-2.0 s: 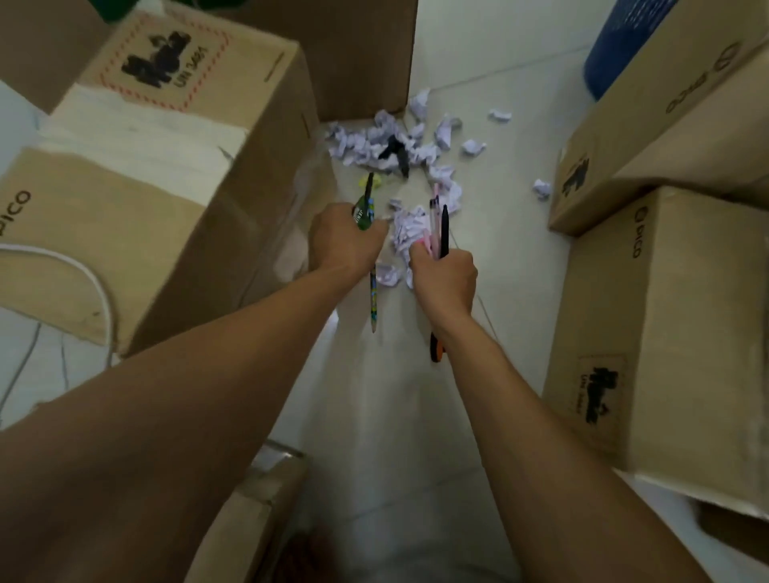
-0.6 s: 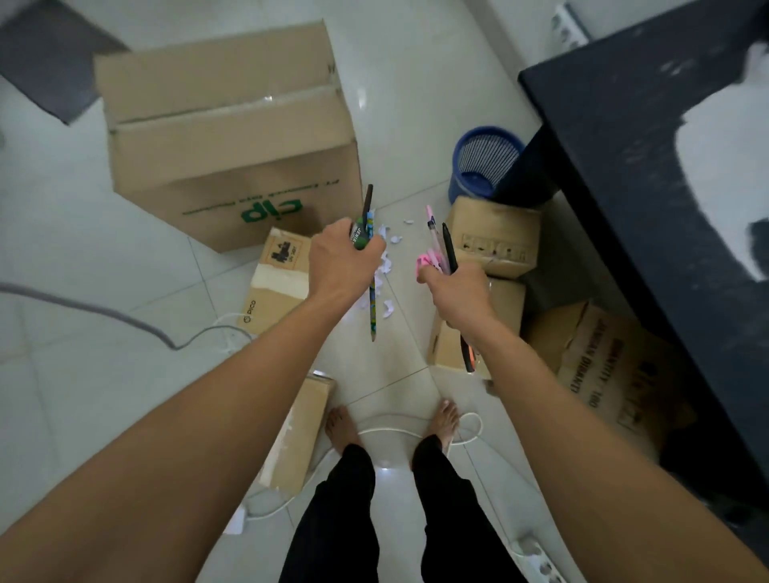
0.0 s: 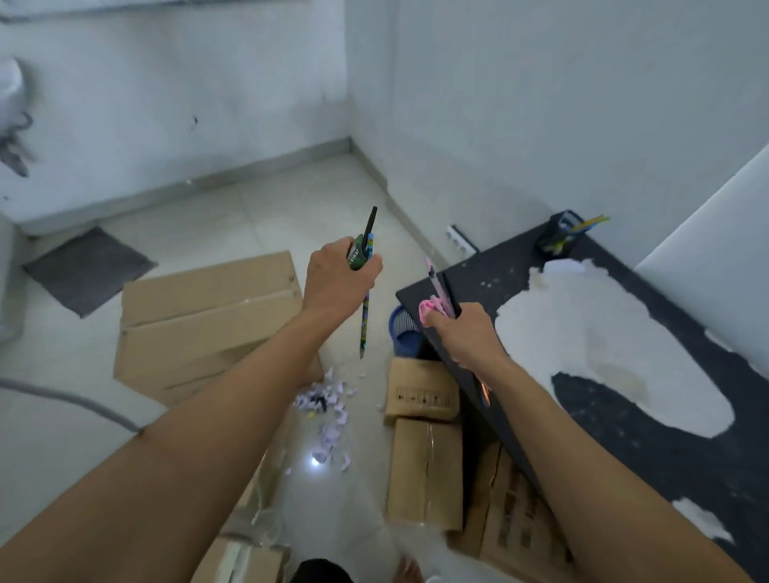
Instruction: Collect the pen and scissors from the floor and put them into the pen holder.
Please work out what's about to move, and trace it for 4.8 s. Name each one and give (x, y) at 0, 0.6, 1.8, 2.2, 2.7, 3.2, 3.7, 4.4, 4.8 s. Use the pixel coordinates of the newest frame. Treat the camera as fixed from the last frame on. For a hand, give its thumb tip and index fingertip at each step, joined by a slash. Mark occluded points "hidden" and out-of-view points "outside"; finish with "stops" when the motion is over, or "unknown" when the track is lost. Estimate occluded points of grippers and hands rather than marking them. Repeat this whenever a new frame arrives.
bunch of black pen, patterned pencil and green correction tape: (362, 254) (473, 48) (561, 148) (556, 150) (572, 142) (596, 162) (593, 181) (586, 192) (583, 194)
bunch of pink and black pens: (442, 298) (579, 130) (630, 200) (605, 200) (608, 199) (624, 228) (614, 230) (600, 226) (596, 225)
orange and black scissors: (484, 391) (593, 249) (625, 277) (584, 256) (584, 250) (577, 261) (570, 266) stops
left hand: (375, 257)/(360, 272) (484, 68)/(461, 88) (570, 162)/(552, 173) (567, 158)/(554, 170) (585, 144)/(574, 156) (611, 168)/(598, 172) (608, 190)/(602, 191) (578, 203)/(594, 199) (585, 201)/(603, 193)
right hand: (424, 308)/(443, 330) (542, 152)/(568, 166) (604, 202)/(611, 218) (586, 204)/(591, 212) (588, 203)/(589, 209) (597, 226)/(600, 235) (586, 228)/(589, 235) (569, 226)/(585, 230) (574, 222)/(578, 232)

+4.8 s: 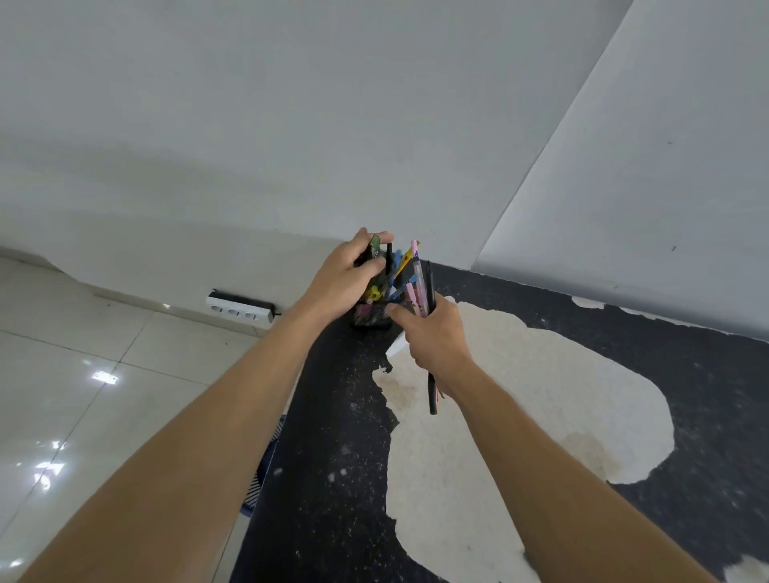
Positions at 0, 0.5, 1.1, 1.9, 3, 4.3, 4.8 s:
bunch of pink and black pens: (422, 291) (429, 272) (441, 260) (400, 229) (338, 220) (362, 255) (361, 257)
orange and black scissors: (433, 394) (435, 373) (436, 360) (415, 343) (434, 347) (437, 308) (434, 297)
left hand: (381, 259)/(398, 236) (366, 270)/(372, 240) (368, 264)/(366, 249) (406, 211)/(417, 226) (334, 200)/(346, 191) (363, 245)/(371, 234) (340, 267)/(360, 244)
right hand: (390, 303)/(406, 313) (402, 282)/(423, 301) (393, 263)/(416, 280) (401, 276)/(396, 264) (457, 265)/(431, 290) (411, 304)/(418, 301) (418, 286)/(417, 282)

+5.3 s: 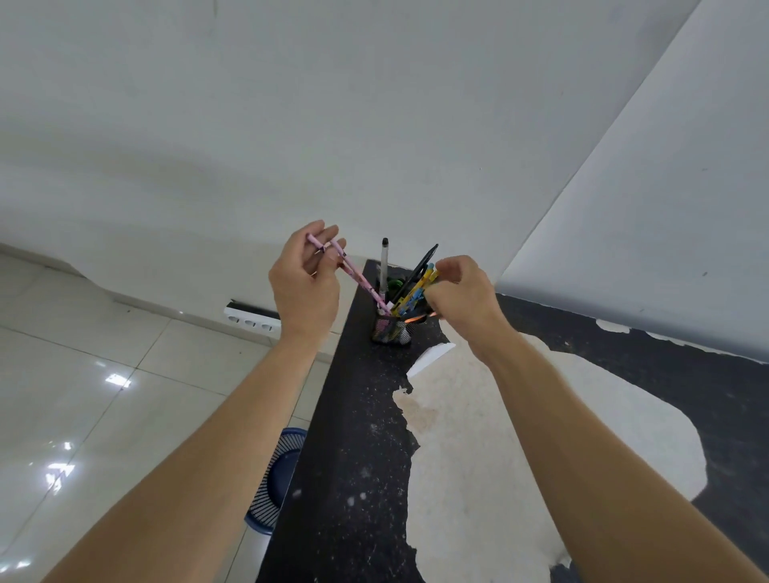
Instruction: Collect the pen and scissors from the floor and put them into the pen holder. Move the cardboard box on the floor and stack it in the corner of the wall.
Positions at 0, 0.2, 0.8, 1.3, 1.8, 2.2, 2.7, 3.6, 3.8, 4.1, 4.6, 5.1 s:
bunch of pink and black pens: (364, 280) (364, 277) (385, 288) (386, 272) (386, 272) (386, 272) (386, 272) (386, 272) (386, 272) hidden hidden hidden
orange and black scissors: (421, 317) (411, 317) (416, 314) (410, 308) (413, 300) (407, 309) (418, 313) (418, 313) (418, 313) hidden hidden hidden
left hand: (331, 255)/(325, 231) (341, 252)/(339, 230) (379, 279)/(384, 260) (359, 321)/(378, 260) (394, 335)/(387, 273) (393, 345)/(373, 268) (357, 361)/(350, 313) outside outside unknown
right hand: (430, 297)/(433, 272) (421, 322)/(443, 265) (394, 330)/(421, 270) (396, 325)/(415, 264) (392, 308)/(418, 251) (402, 323)/(455, 245) (418, 355)/(460, 292) outside outside unknown

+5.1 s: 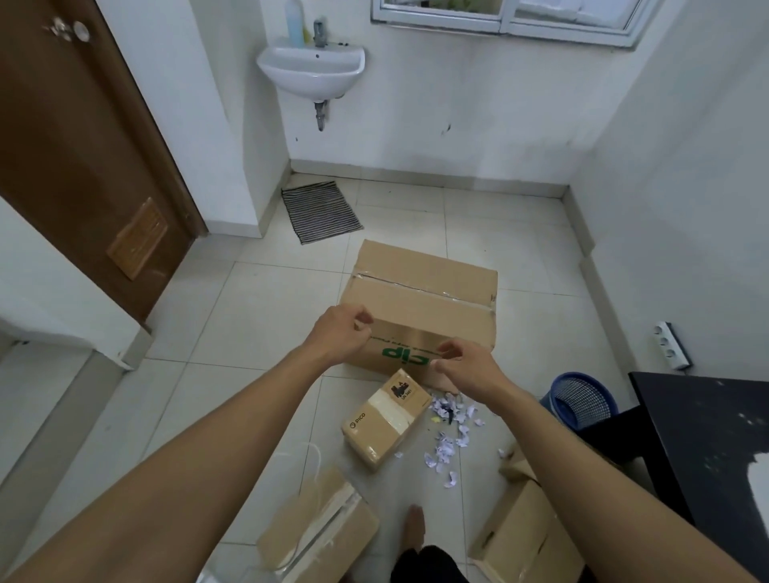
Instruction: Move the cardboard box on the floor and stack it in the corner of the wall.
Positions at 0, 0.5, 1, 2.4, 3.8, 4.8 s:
large cardboard box with green logo: (421, 307) (421, 307) (421, 307) (421, 307) (430, 308) (421, 249)
left hand: (368, 327)/(372, 318) (350, 273)/(349, 265) (343, 217)/(343, 213) (295, 153)/(301, 154) (393, 238)/(400, 238) (398, 188)/(395, 186)
right hand: (434, 362)/(438, 348) (425, 289)/(425, 278) (410, 241)/(409, 233) (326, 194)/(336, 198) (376, 290)/(385, 312) (413, 232)/(425, 241)

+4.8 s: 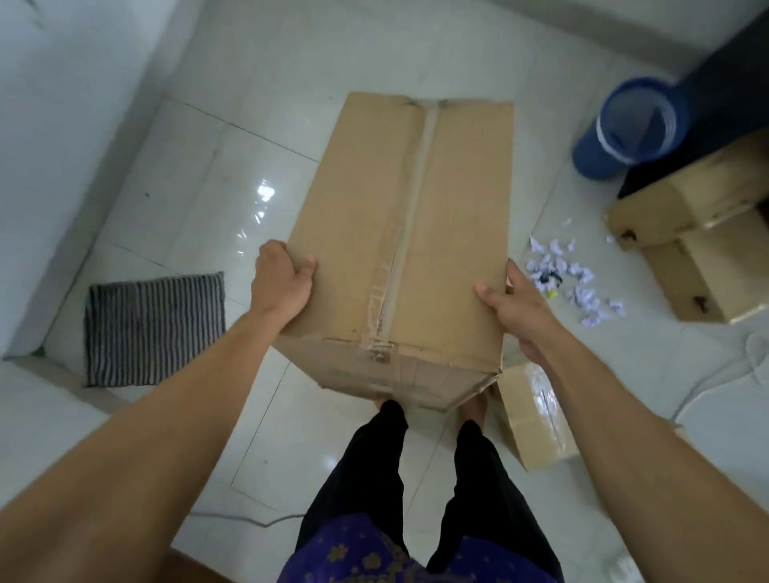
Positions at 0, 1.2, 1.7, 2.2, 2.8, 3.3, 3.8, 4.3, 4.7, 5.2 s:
large cardboard box with green logo: (406, 240) outside outside outside outside outside outside outside outside outside
left hand: (311, 253)/(288, 251) outside outside outside outside outside outside outside outside outside
right hand: (474, 281)/(484, 258) outside outside outside outside outside outside outside outside outside

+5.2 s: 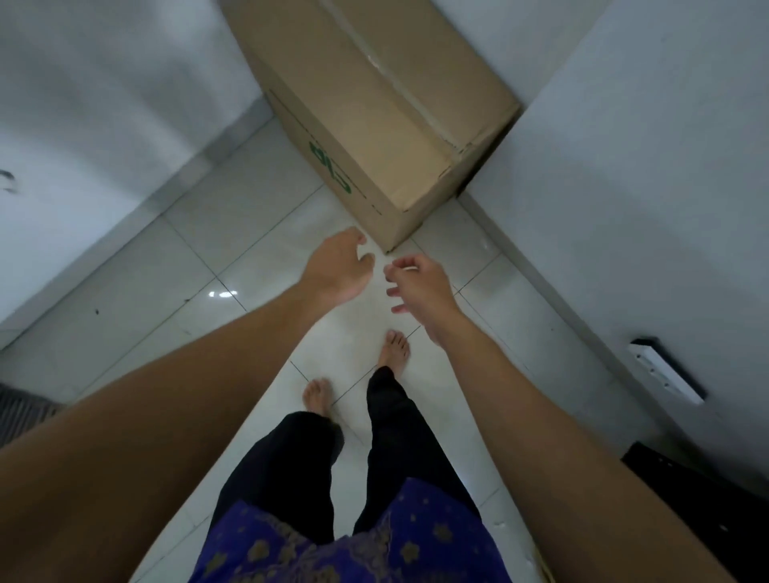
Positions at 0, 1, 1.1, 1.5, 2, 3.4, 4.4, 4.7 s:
left hand: (371, 252)/(363, 237) outside outside outside outside outside outside outside
right hand: (388, 267)/(392, 267) outside outside outside outside outside outside outside

